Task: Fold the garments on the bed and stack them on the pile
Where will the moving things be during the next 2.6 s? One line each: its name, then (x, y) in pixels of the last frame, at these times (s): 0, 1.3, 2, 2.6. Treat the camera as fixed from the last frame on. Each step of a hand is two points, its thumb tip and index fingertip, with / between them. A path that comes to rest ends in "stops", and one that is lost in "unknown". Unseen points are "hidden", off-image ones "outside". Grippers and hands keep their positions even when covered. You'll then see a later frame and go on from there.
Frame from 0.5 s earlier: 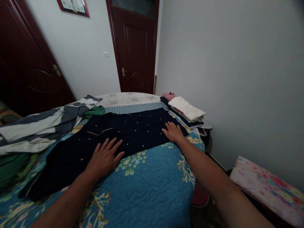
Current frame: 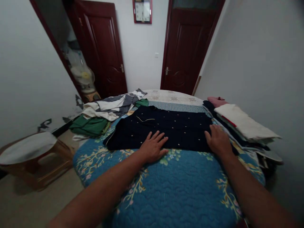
left hand: (167, 150)/(167, 137) (153, 144)/(151, 133) (147, 138)/(142, 130) (143, 137)/(135, 128)
right hand: (204, 134)/(207, 127) (171, 141)/(169, 133) (163, 133)/(166, 126) (198, 132)/(204, 128)

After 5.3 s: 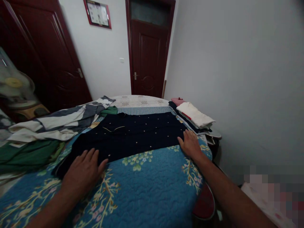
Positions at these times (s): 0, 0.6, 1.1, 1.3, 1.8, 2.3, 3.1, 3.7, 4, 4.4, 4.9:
left hand: (107, 159)/(103, 149) (103, 141)/(98, 140) (106, 135)/(106, 130) (107, 135)/(106, 129) (105, 136)/(106, 131) (77, 131)/(79, 126) (90, 138)/(91, 135) (85, 139)/(83, 136) (87, 135)/(89, 130) (124, 133)/(125, 128) (126, 134)/(125, 129)
right hand: (179, 138)/(184, 132) (177, 131)/(182, 131) (128, 129)/(127, 125) (123, 130)/(123, 130) (128, 129)/(126, 128) (129, 129)/(130, 129) (129, 129)/(130, 129) (127, 129)/(127, 128) (126, 129)/(127, 127) (127, 128)/(128, 127) (142, 121)/(145, 117)

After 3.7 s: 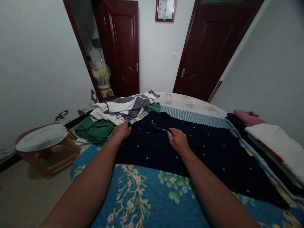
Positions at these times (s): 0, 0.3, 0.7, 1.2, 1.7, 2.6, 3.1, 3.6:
left hand: (131, 128)/(130, 123) (134, 125)/(136, 120) (165, 137)/(166, 131) stops
right hand: (168, 133)/(168, 130) (167, 133)/(168, 130) (169, 132)/(169, 129) (186, 128)/(190, 124) (207, 127)/(211, 124) (229, 127)/(230, 125) (219, 127)/(221, 125) (176, 128)/(176, 123)

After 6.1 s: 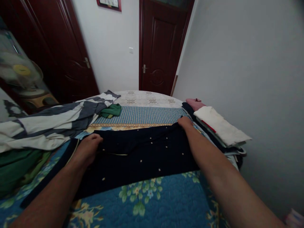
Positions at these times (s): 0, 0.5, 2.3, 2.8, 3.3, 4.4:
right hand: (177, 120)/(178, 120) (192, 123)/(195, 121) (198, 138)/(197, 130) (201, 135)/(202, 128) (199, 135)/(198, 129) (135, 164)/(128, 162)

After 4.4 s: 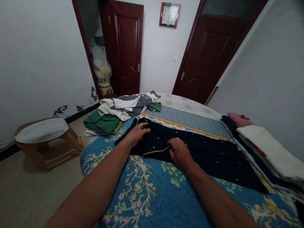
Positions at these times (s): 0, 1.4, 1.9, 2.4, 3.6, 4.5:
navy polka-dot shirt: (180, 147) (167, 142) (169, 142) (173, 143) (177, 143) (177, 143)
left hand: (151, 130)/(149, 124) (148, 123)/(143, 121) (149, 122)/(146, 115) (145, 125)/(145, 120) (163, 143)/(161, 129) (173, 151)/(172, 140)
right hand: (172, 148)/(167, 145) (170, 145)/(167, 143) (171, 148)/(167, 144) (167, 151)/(165, 146) (212, 139)/(218, 137) (180, 140)/(180, 130)

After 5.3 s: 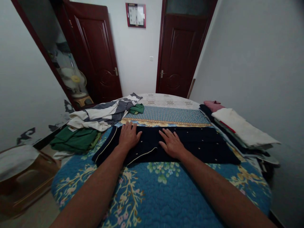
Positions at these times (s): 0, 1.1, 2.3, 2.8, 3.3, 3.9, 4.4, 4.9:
navy polka-dot shirt: (159, 144) (159, 144) (159, 144) (159, 144) (159, 144) (159, 144) (159, 144) (166, 145)
left hand: (141, 132)/(135, 125) (155, 144)/(153, 134) (153, 143)/(150, 133) (152, 144)/(151, 133) (151, 144)/(150, 134) (151, 143)/(150, 134) (143, 137)/(144, 133) (122, 163)/(136, 155)
right hand: (159, 142)/(159, 132) (164, 150)/(165, 138) (168, 138)/(168, 131) (187, 129)/(192, 126) (202, 127)/(209, 125) (200, 127)/(201, 123) (204, 131)/(208, 129) (184, 136)/(181, 128)

